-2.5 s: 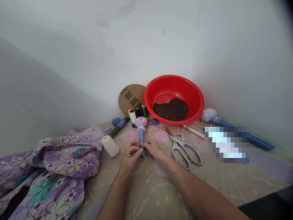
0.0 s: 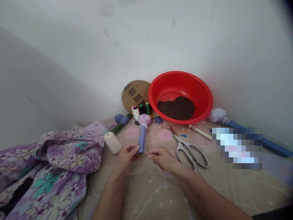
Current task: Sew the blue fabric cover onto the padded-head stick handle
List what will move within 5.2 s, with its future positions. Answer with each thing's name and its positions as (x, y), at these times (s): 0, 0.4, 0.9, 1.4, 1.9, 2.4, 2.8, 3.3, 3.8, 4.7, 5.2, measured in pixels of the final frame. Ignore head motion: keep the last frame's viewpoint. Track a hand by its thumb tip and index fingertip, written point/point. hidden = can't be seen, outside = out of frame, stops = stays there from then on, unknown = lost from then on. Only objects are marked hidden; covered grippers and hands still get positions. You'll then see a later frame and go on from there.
sewing needle with white thread: (145, 153) (144, 152) (145, 154) (145, 153) (145, 153) (144, 153) (144, 154) (145, 153) (145, 153) (152, 144) (140, 146)
right hand: (149, 156)/(145, 157) (148, 156)/(143, 155) (148, 157)/(143, 157) (147, 156)/(145, 160) (147, 155)/(146, 159) (147, 156)/(143, 157) (148, 156)/(142, 154) (148, 155)/(143, 154) (148, 154)/(146, 159) (156, 146)/(153, 144) (142, 146)/(142, 147)

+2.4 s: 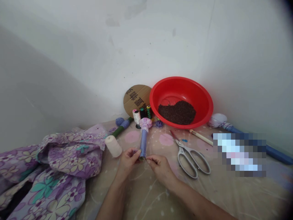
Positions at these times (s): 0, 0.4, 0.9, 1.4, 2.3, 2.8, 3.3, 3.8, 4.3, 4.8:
sewing needle with white thread: (145, 158) (144, 158) (145, 157) (146, 158) (153, 148) (141, 150) (139, 147) (138, 117) (141, 135) (148, 155)
right hand: (148, 161)/(144, 162) (149, 161)/(143, 159) (149, 159)/(144, 159) (149, 159)/(147, 163) (157, 151)/(154, 149) (143, 151)/(143, 152) (141, 146)/(142, 149) (140, 115)/(142, 118) (144, 135)/(144, 138) (152, 160)/(148, 156)

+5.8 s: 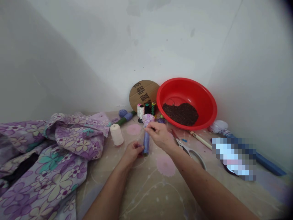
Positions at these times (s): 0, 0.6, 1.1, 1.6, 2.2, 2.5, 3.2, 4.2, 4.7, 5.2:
sewing needle with white thread: (144, 128) (142, 125) (148, 127) (148, 125) (149, 149) stops
left hand: (146, 147)/(141, 148) (145, 148)/(141, 149) (142, 144)/(141, 143) (148, 144)/(149, 148) (148, 143)/(147, 147) (148, 143)/(147, 147) (147, 143)/(148, 146) (147, 142)/(148, 145) (146, 142)/(148, 147) (146, 141)/(147, 147)
right hand: (147, 129)/(150, 134) (143, 127)/(145, 131) (150, 127)/(149, 129) (151, 129)/(148, 127) (152, 151)/(148, 151) (151, 152)/(148, 152) stops

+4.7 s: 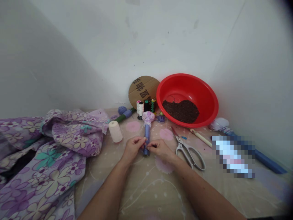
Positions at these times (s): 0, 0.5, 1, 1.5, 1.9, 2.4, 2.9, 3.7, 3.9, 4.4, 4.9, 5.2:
left hand: (145, 139)/(146, 144) (145, 139)/(145, 144) (145, 138)/(145, 145) (145, 138)/(144, 146) (145, 140)/(147, 142) (144, 138)/(145, 142) (143, 138)/(143, 143) (144, 138)/(145, 144) (144, 138)/(146, 143) (147, 145)/(147, 143) (150, 143)/(147, 146) (149, 143)/(147, 145)
right hand: (149, 148)/(146, 150) (149, 146)/(146, 149) (148, 147)/(145, 149) (148, 147)/(145, 149) (151, 147)/(147, 148) (150, 147)/(147, 149) (150, 148)/(149, 149) (149, 150)/(150, 152) (149, 147)/(151, 149) (151, 143)/(152, 145) stops

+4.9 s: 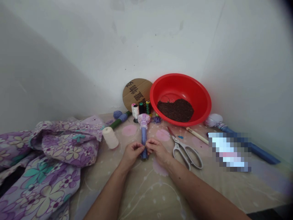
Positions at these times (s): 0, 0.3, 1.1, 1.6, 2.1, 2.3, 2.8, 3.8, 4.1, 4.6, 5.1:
sewing needle with white thread: hidden hidden (146, 143) (144, 143) (143, 144) (144, 143) (144, 143) (167, 125) (172, 124) (164, 129) (159, 132)
left hand: (146, 147)/(143, 149) (145, 146)/(142, 149) (146, 147)/(144, 151) (142, 144)/(142, 148) (140, 142)/(141, 146) (140, 142)/(140, 146) (139, 142)/(140, 145) (134, 140)/(132, 133) (128, 138)/(125, 134) (126, 137)/(126, 133) (135, 144)/(133, 146)
right hand: (147, 145)/(148, 147) (147, 145)/(148, 147) (147, 144)/(147, 145) (145, 145)/(145, 148) (145, 145)/(146, 147) (145, 145)/(146, 147) (145, 145)/(146, 147) (169, 126)/(167, 125) (174, 126)/(173, 125) (166, 131)/(163, 128) (160, 134)/(156, 131)

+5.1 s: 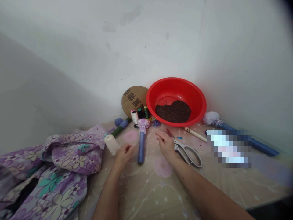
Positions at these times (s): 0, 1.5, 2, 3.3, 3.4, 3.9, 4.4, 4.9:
sewing needle with white thread: (157, 135) (159, 134) (159, 133) (154, 140) (148, 145) hidden hidden hidden
left hand: (135, 148)/(134, 151) (136, 150)/(135, 156) (137, 151)/(137, 157) (135, 151)/(135, 156) (136, 151)/(136, 155) (137, 151)/(137, 155) (134, 149)/(132, 156) (135, 148)/(134, 153)
right hand: (158, 137)/(155, 134) (160, 136)/(159, 138) (161, 135)/(159, 135) (156, 141)/(153, 139) (149, 146)/(150, 148) (140, 148)/(142, 155) (141, 148)/(144, 153) (141, 149)/(144, 153)

